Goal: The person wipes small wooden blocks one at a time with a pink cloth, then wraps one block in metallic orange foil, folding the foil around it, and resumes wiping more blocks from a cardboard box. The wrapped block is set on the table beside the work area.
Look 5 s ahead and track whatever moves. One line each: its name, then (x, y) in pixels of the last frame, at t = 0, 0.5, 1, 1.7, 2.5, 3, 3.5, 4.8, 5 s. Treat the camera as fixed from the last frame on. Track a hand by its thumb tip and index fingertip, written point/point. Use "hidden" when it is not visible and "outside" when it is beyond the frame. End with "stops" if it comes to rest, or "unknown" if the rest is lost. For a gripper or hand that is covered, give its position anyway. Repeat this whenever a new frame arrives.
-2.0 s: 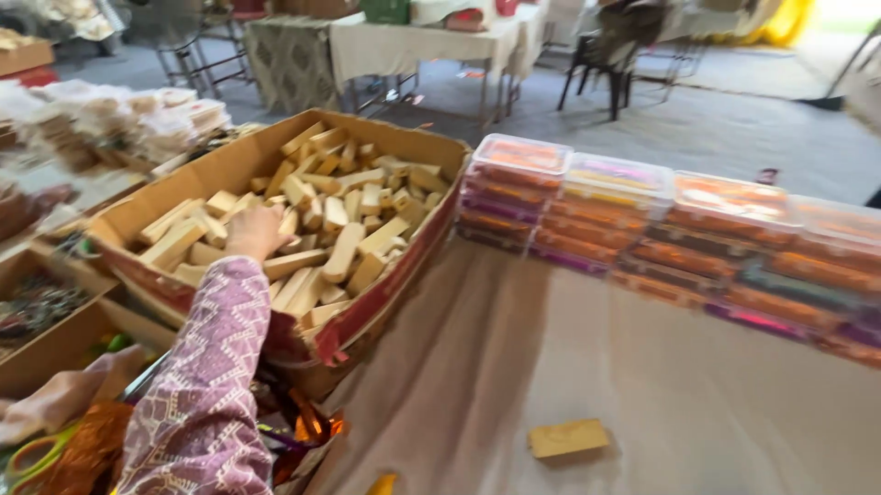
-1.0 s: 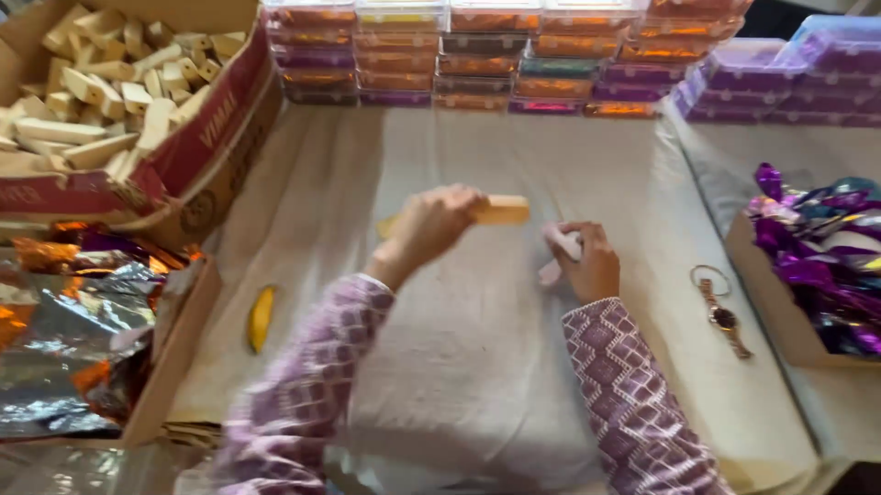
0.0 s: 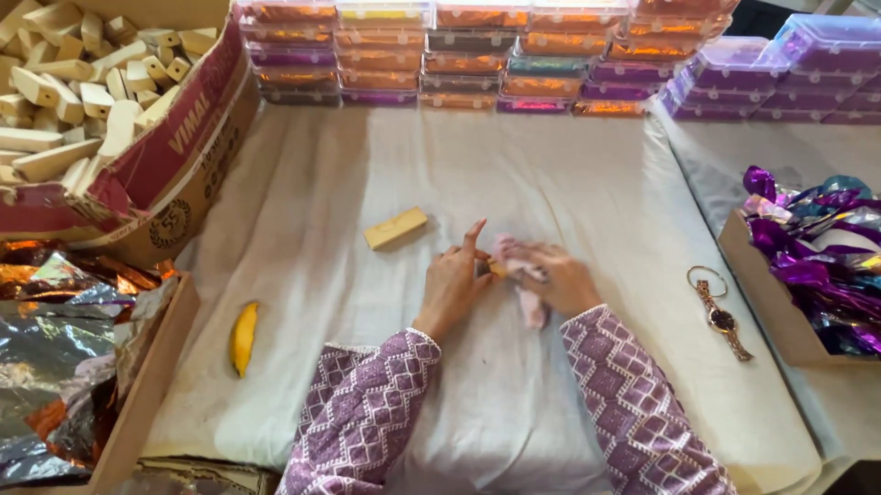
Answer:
wooden block: (498, 269) (515, 263) (531, 256) (500, 265) hidden hidden (540, 252) (510, 256) (508, 256)
pink cloth: (522, 275) (508, 272) (497, 267) (525, 269) (508, 261) (509, 267) (512, 271) (535, 259) (515, 255)
left hand: (494, 276)/(479, 216) (489, 274)/(479, 219) (488, 279)/(478, 223) (489, 278)/(485, 231) (491, 275)/(487, 257) (497, 275)/(487, 260) (494, 272)/(487, 259) (495, 274)/(495, 239) (493, 272)/(494, 237)
right hand: (515, 277)/(507, 253) (513, 279)/(504, 261) (505, 281)/(497, 264) (524, 267)/(516, 253) (517, 274)/(509, 259) (518, 281)/(503, 263) (521, 276)/(509, 260) (530, 266)/(526, 250) (523, 269)/(516, 252)

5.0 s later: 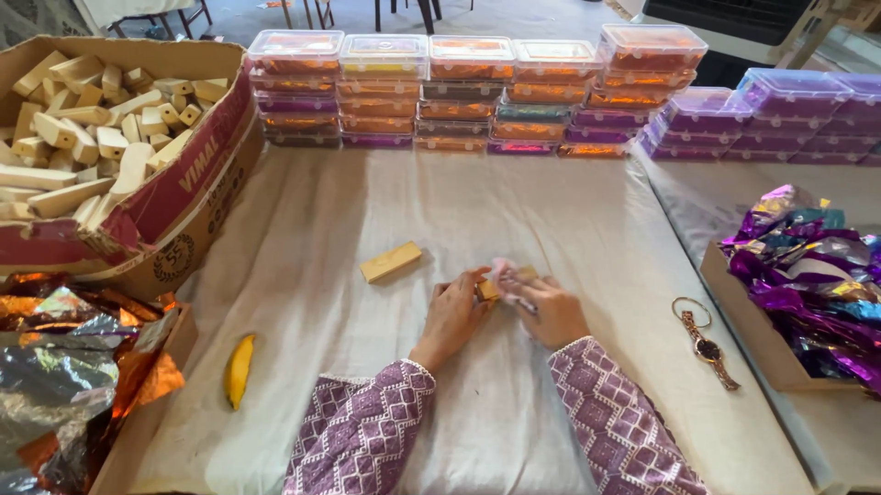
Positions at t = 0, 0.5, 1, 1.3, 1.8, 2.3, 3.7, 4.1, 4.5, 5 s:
wooden block: (501, 286) (498, 286) (496, 287) (501, 285) (498, 287) (511, 281) (504, 286) (507, 287) (499, 288) (523, 275)
pink cloth: (508, 285) (507, 283) (506, 283) (524, 282) (514, 282) (501, 286) (509, 281) (527, 277) (510, 281) (500, 286)

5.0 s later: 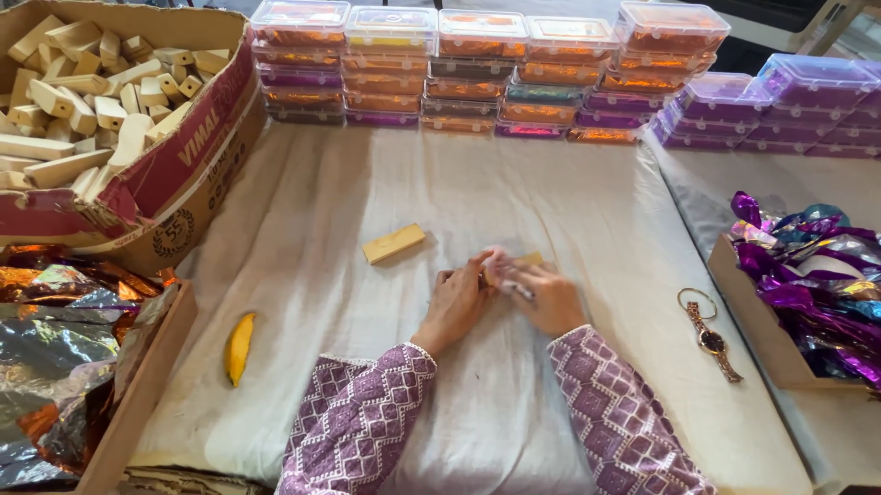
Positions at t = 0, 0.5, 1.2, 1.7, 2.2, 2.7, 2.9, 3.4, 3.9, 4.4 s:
wooden block: (526, 261) (511, 269) (506, 271) (513, 269) (515, 257) (509, 273) (524, 269) (509, 289) (504, 274) (502, 277)
pink cloth: (502, 271) (504, 271) (530, 265) (548, 268) (547, 255) (532, 261) (498, 280) (528, 284) (524, 274) (523, 277)
left hand: (489, 288)/(487, 250) (489, 288)/(487, 250) (491, 289)/(489, 250) (488, 289)/(489, 253) (488, 284)/(494, 268) (495, 288)/(486, 258) (491, 290)/(486, 256) (554, 297)/(562, 283) outside/(694, 476) outside/(638, 468)
right hand: (509, 290)/(505, 276) (509, 288)/(505, 273) (528, 277)/(527, 262) (546, 272)/(544, 259) (549, 268)/(544, 245) (535, 274)/(530, 255) (503, 297)/(496, 279) (519, 277)/(518, 262) (521, 279)/(521, 267) (520, 283)/(518, 270)

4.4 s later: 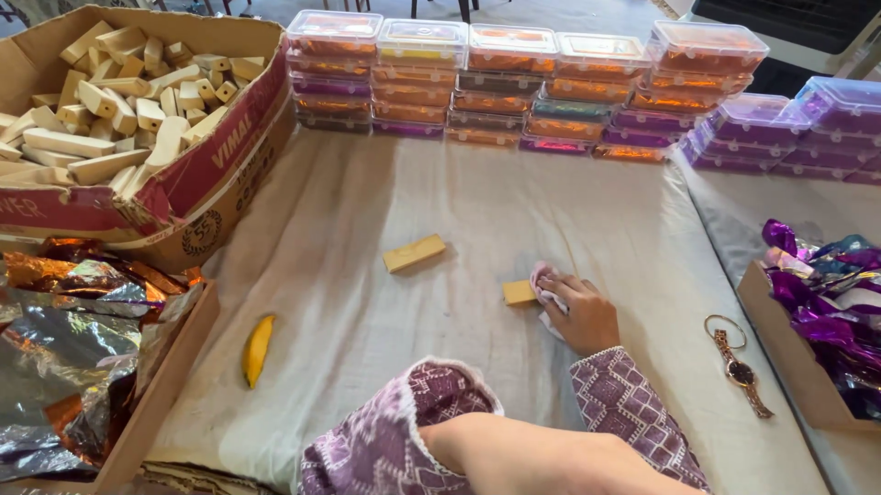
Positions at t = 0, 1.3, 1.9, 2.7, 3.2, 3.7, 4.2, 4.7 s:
left hand: outside outside outside outside outside (618, 404)/(626, 392) (516, 307)/(512, 284) (516, 306)/(512, 262)

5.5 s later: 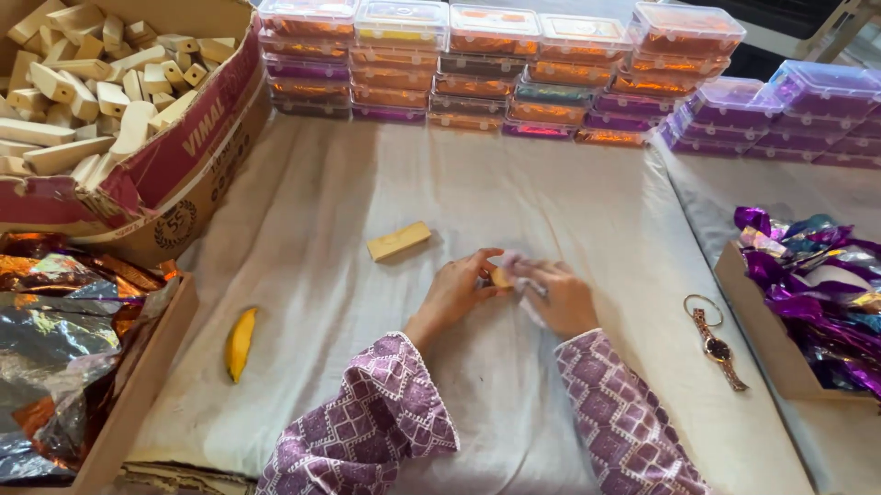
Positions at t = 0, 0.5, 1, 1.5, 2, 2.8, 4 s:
pink cloth: (524, 281) (533, 278) (538, 282) (544, 283) (544, 283) (530, 287) (547, 279)
right hand: (521, 287)/(515, 272) (531, 282)/(525, 268) (536, 282)/(529, 269) (539, 282)/(533, 268) (545, 281)/(538, 270) (528, 290)/(522, 276) (547, 276)/(543, 265)

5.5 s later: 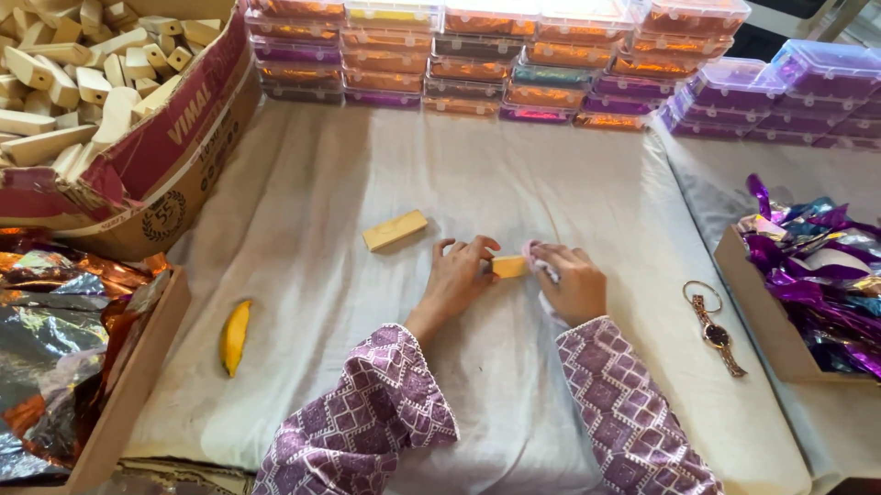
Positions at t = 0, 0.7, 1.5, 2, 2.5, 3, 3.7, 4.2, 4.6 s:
pink cloth: (537, 265) (511, 277) (538, 261) (525, 265) (530, 262) (526, 261) (523, 268) (555, 258) (545, 272)
left hand: (496, 278)/(495, 248) (496, 274)/(502, 252) (500, 276)/(497, 266) (487, 266)/(504, 239) (497, 277)/(504, 235) (495, 275)/(502, 234) (494, 274)/(504, 239) (496, 273)/(505, 234) (493, 280)/(491, 229)
right hand: (535, 266)/(532, 251) (519, 283)/(511, 266) (545, 265)/(540, 246) (533, 275)/(524, 254) (532, 278)/(525, 260) (527, 281)/(521, 262) (524, 283)/(513, 263) (551, 261)/(550, 236) (537, 275)/(533, 252)

